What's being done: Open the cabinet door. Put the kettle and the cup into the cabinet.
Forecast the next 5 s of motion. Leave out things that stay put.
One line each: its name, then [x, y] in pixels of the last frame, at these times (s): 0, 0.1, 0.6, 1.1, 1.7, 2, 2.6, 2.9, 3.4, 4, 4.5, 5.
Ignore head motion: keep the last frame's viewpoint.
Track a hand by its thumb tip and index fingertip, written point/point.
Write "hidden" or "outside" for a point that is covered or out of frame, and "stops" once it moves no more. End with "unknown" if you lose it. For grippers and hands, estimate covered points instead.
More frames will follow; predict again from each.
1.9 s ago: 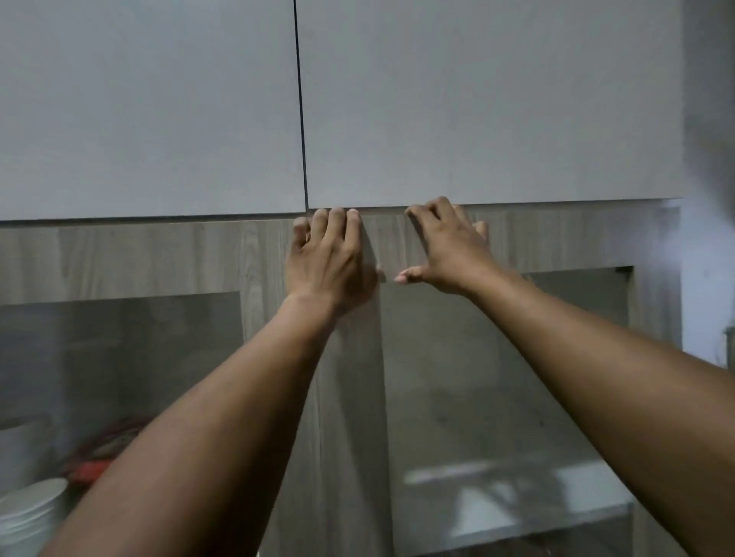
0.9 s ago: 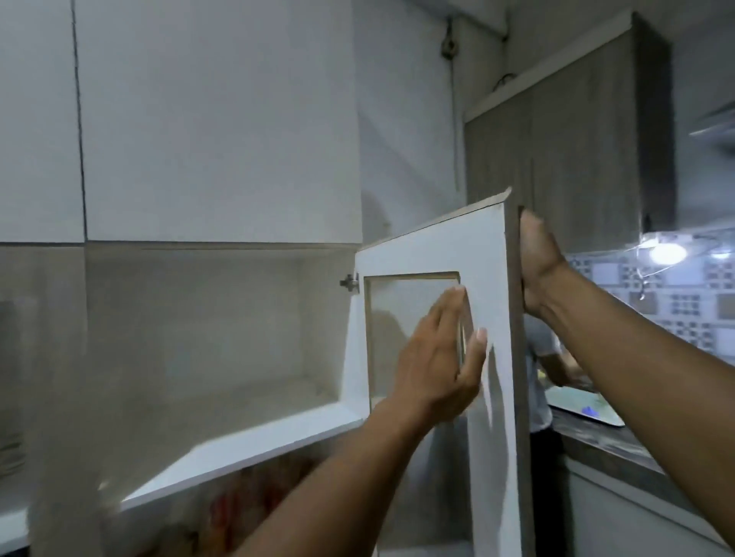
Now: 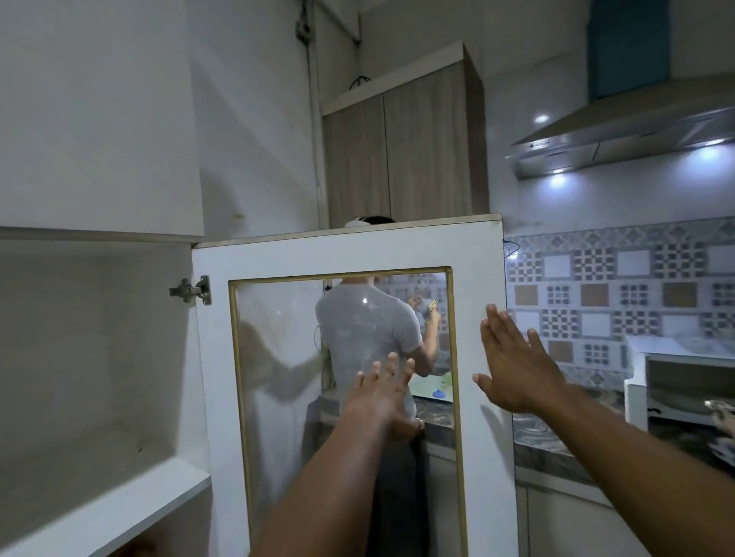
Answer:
glass-panelled cabinet door: [350, 459] [264, 476] stops
left hand: [419, 421]/[409, 353] [422, 427]/[412, 359] [388, 422]/[371, 347] unknown
right hand: [472, 371]/[487, 318] [473, 375]/[486, 318] [424, 380]/[423, 325] outside unknown

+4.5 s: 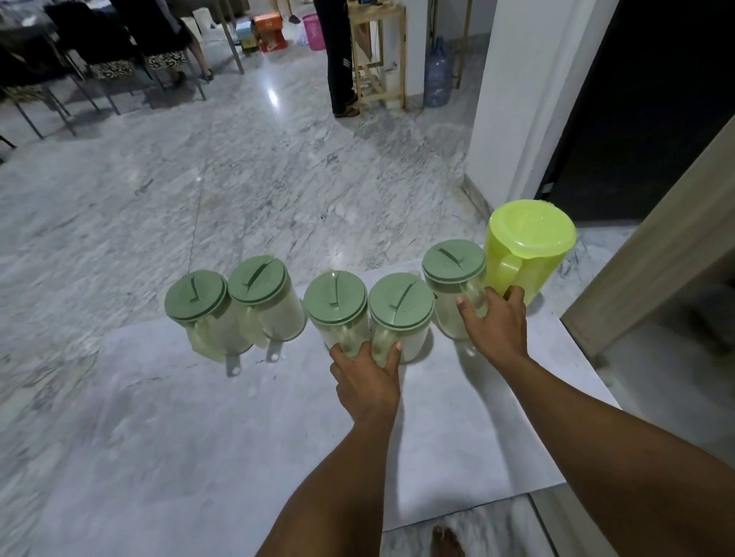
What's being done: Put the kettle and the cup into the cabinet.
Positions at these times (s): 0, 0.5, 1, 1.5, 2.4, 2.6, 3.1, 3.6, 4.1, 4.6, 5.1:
lime-yellow plastic kettle jug: [525, 253] [526, 253] [528, 252] [537, 258] [708, 495] outside hidden hidden hidden hidden hidden
clear cup with green lid: [455, 285] [457, 286] [461, 295] [472, 299] [531, 414] outside hidden hidden hidden hidden hidden
left hand: [396, 343]/[373, 349] [407, 343]/[377, 345] [422, 342]/[385, 319] [505, 342]/[468, 328] [580, 365]/[548, 366] outside/[697, 490] unknown
right hand: [460, 300]/[476, 310] [461, 303]/[477, 311] [477, 284]/[488, 313] [533, 278]/[542, 322] outside outside unknown

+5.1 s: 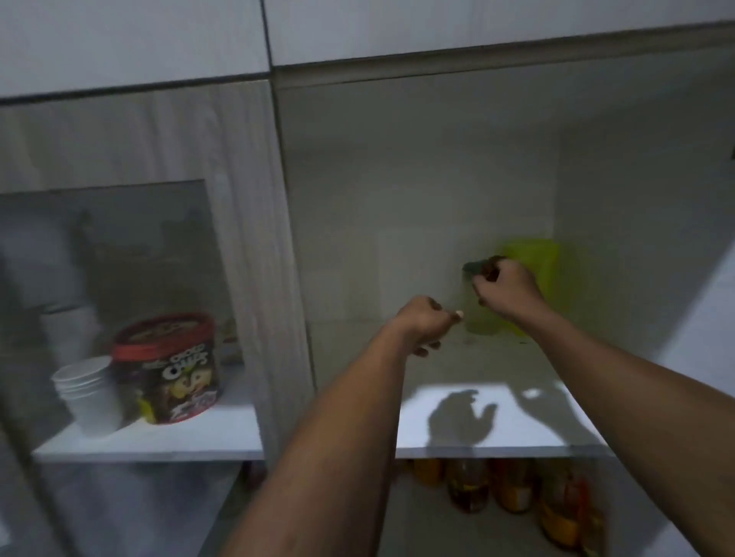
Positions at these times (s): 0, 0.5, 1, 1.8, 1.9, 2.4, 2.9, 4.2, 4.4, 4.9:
clear cup with green lid: outside outside outside outside outside [423, 516] [514, 322] [448, 295] stops
clear cup with green lid: outside outside outside outside outside outside [421, 360] [408, 300] stops
left hand: [462, 313]/[449, 324] outside unknown
right hand: [474, 277]/[478, 288] outside outside outside outside [360, 453]/[384, 469] [513, 293]/[517, 308] [450, 284]/[464, 292] [454, 284]/[478, 283] [434, 307]/[432, 313]

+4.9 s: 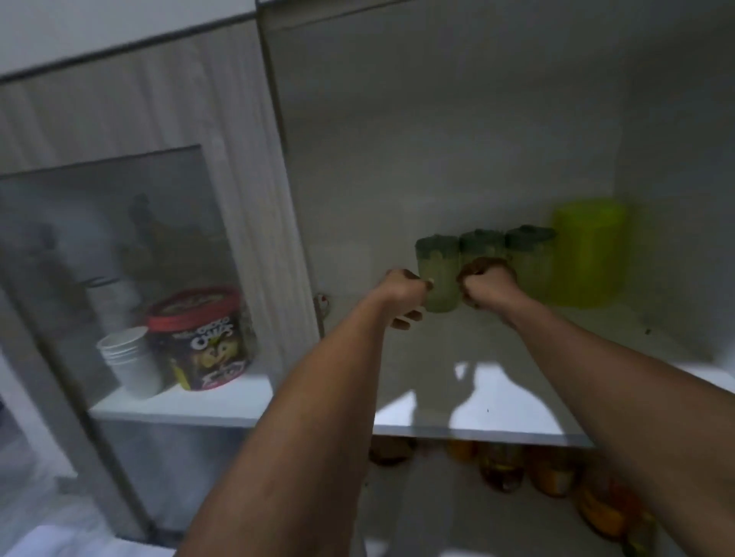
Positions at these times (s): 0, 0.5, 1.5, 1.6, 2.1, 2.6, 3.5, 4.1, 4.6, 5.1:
clear cup with green lid: outside outside outside outside outside [318, 509] [437, 301] [399, 271] [392, 275] [392, 275]
clear cup with green lid: outside outside outside outside outside outside [381, 305] [365, 288] [355, 277] [355, 277]
left hand: [433, 278]/[424, 291] outside outside outside outside [101, 546]/outside [383, 294]/[390, 307] unknown
right hand: [461, 279]/[458, 286] [85, 388]/[96, 416] outside outside outside [267, 480]/[281, 473] [442, 272]/[431, 290] [402, 258]/[397, 274] [400, 257]/[414, 267] [456, 287]/[462, 293]

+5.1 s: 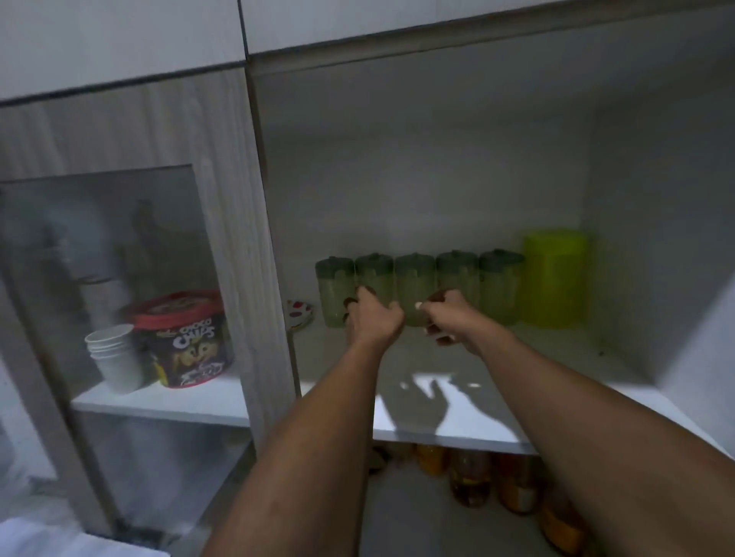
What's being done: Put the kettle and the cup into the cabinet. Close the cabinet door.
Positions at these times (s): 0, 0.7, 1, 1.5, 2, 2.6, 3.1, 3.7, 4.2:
glass-panelled cabinet door: hidden hidden hidden hidden hidden hidden outside [505, 440] [488, 423]
left hand: [395, 304]/[373, 299] outside unknown

